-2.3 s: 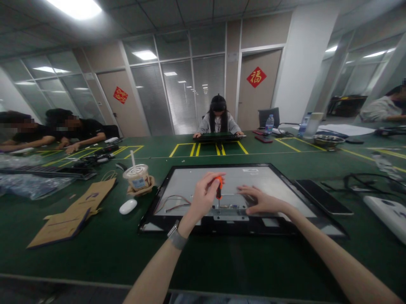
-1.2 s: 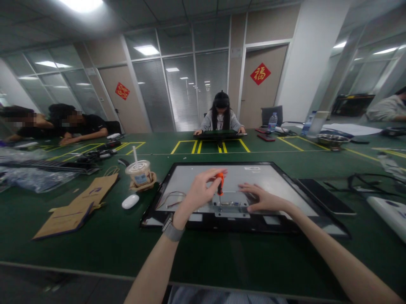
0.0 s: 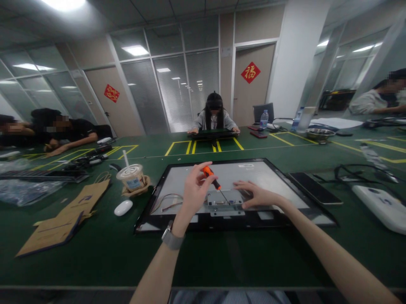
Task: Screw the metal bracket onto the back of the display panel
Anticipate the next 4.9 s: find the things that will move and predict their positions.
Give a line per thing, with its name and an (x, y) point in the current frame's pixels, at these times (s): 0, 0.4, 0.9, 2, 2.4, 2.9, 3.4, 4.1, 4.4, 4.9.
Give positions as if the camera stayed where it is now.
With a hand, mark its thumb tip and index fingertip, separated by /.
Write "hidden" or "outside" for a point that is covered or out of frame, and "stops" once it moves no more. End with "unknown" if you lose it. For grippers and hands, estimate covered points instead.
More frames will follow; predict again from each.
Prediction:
orange-handled screwdriver: (217, 185) (226, 188) (228, 189) (227, 189) (235, 191) (236, 188) (232, 187) stops
left hand: (214, 176)/(212, 164) (227, 183)/(226, 173) (229, 184)/(228, 174) (226, 180)/(224, 171) (237, 186)/(242, 174) (235, 175)/(245, 170) (229, 177)/(238, 171) (233, 179)/(235, 175) stops

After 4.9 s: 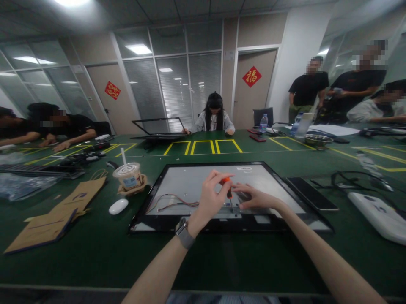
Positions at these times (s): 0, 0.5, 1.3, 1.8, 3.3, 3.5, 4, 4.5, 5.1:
left hand: (231, 181)/(235, 176) (230, 181)/(238, 175) (224, 177)/(229, 170) (226, 177)/(231, 173) (227, 179)/(234, 174) (227, 180)/(234, 173) (228, 182)/(230, 174) (225, 179)/(233, 174) (230, 182)/(234, 174)

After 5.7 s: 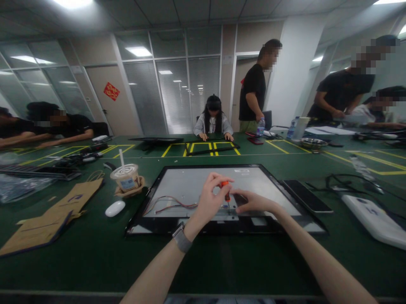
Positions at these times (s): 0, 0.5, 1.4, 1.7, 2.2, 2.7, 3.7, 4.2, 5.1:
left hand: (229, 185)/(233, 181) (224, 181)/(232, 175) (226, 182)/(234, 177) (229, 184)/(235, 179) (227, 183)/(235, 180) (224, 181)/(234, 177) (226, 183)/(234, 178) (231, 186)/(227, 184) (222, 179)/(230, 178)

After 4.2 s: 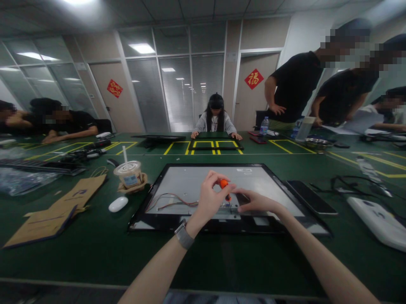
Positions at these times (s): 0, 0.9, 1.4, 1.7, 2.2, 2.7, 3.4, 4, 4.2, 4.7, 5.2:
left hand: (234, 185)/(230, 183) (225, 177)/(233, 177) (225, 178)/(233, 170) (231, 182)/(236, 178) (228, 181)/(236, 174) (232, 183)/(237, 180) (233, 183)/(237, 180) (230, 181)/(236, 177) stops

